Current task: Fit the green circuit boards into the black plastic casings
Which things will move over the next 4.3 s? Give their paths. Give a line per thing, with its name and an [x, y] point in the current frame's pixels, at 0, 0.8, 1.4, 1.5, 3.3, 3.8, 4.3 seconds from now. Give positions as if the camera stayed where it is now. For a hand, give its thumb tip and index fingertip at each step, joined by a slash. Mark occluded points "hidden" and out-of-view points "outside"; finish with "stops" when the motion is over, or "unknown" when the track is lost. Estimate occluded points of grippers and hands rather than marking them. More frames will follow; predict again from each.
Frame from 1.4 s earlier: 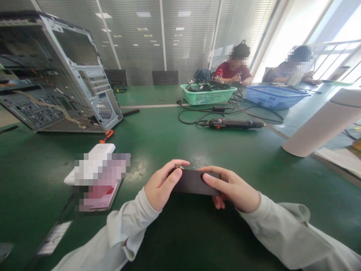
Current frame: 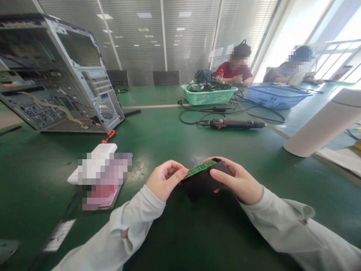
black plastic casing: [205, 181] [212, 182] [207, 166] [206, 168] hidden hidden hidden
green circuit board with screen: [199, 169] [179, 167] [168, 159] [168, 159] [174, 162] [181, 169] [193, 205]
left hand: [189, 168]/[184, 171] [175, 159]/[179, 169] [161, 156]/[172, 158] [161, 156]/[172, 159] [167, 156]/[177, 165] [176, 158]/[181, 174] [196, 183]/[184, 193]
right hand: [208, 172]/[205, 166] [213, 165]/[208, 171] [213, 164]/[199, 176] [212, 165]/[200, 174] unknown

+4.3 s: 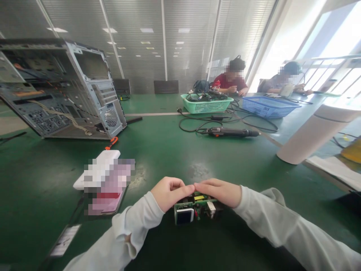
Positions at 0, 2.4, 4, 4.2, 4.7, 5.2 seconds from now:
black plastic casing: hidden hidden [289, 185] [217, 182] [196, 177] [196, 182]
green circuit board with screen: hidden hidden [289, 181] [216, 180] [195, 174] [196, 172]
left hand: [197, 188]/[186, 198] [180, 173]/[186, 178] [182, 175]/[186, 179] [180, 170]/[184, 174] [179, 173]/[185, 165] [186, 174]/[178, 181]

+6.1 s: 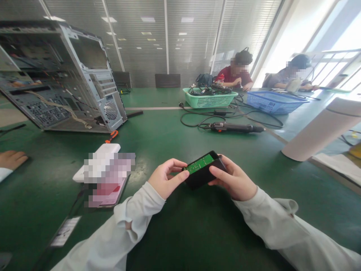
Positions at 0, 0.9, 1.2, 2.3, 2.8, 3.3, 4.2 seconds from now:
black plastic casing: [204, 172] [206, 192] [213, 172] [230, 165] hidden hidden hidden
green circuit board with screen: [200, 164] [191, 181] [178, 166] [169, 161] [173, 162] [193, 182] [192, 186]
left hand: [189, 173]/[186, 168] [198, 183]/[195, 182] [178, 159]/[181, 167] [166, 154]/[175, 163] [171, 154]/[178, 163] [194, 173]/[197, 181] [182, 160]/[179, 180]
right hand: [208, 168]/[209, 160] [202, 176]/[203, 175] [216, 158]/[210, 164] [237, 176]/[236, 159] unknown

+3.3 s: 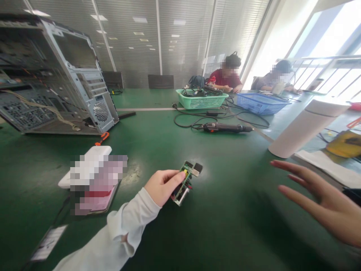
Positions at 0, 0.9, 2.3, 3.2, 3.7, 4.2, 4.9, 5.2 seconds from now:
black plastic casing: hidden hidden hidden hidden [235, 179] [185, 174] [198, 173] [192, 175]
green circuit board with screen: hidden hidden hidden hidden [235, 175] [184, 172] [188, 168] [190, 166]
left hand: [187, 174]/[190, 182] [175, 161]/[172, 181] [170, 166]/[175, 165] [171, 167]/[175, 166] [170, 164]/[175, 165] [168, 161]/[175, 162] [185, 178]/[182, 164] [169, 157]/[172, 178]
right hand: [281, 190]/[276, 165] [193, 180]/[176, 201] unknown

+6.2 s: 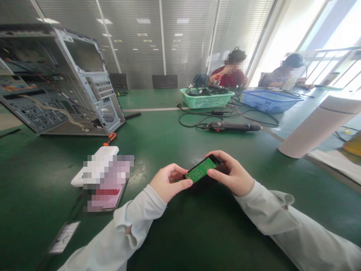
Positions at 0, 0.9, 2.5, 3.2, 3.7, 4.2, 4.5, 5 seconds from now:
black plastic casing: [202, 171] [209, 193] [229, 174] hidden hidden hidden hidden hidden
green circuit board with screen: [201, 170] [194, 184] [167, 157] [168, 158] [189, 182] [198, 204] [202, 189] [205, 176]
left hand: [194, 184]/[186, 176] [194, 181]/[195, 181] [163, 154]/[168, 158] [163, 155]/[169, 159] [187, 168]/[188, 182] [199, 188]/[194, 189] [178, 157]/[188, 177] [185, 167]/[188, 175]
right hand: [206, 172]/[206, 159] [201, 174]/[198, 169] [229, 183]/[235, 166] unknown

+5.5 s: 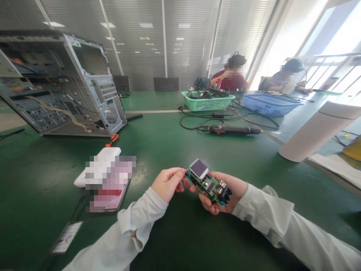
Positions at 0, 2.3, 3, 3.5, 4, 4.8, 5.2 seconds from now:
black plastic casing: hidden [279, 189] [192, 171] [202, 174] [198, 179] [203, 175] [206, 189]
green circuit board with screen: hidden [278, 186] [190, 170] hidden hidden [199, 168] [194, 182]
left hand: [190, 170]/[190, 179] [183, 173]/[187, 171] [176, 164]/[182, 165] [187, 168]/[188, 168] [175, 159]/[176, 184] [191, 174]/[183, 172] [189, 179]/[190, 174]
right hand: [201, 177]/[190, 190] [270, 197]/[268, 176] [195, 179]/[199, 162] [202, 163]/[207, 171] [202, 168]/[199, 189] [206, 171]/[202, 159] [202, 175]/[198, 169]

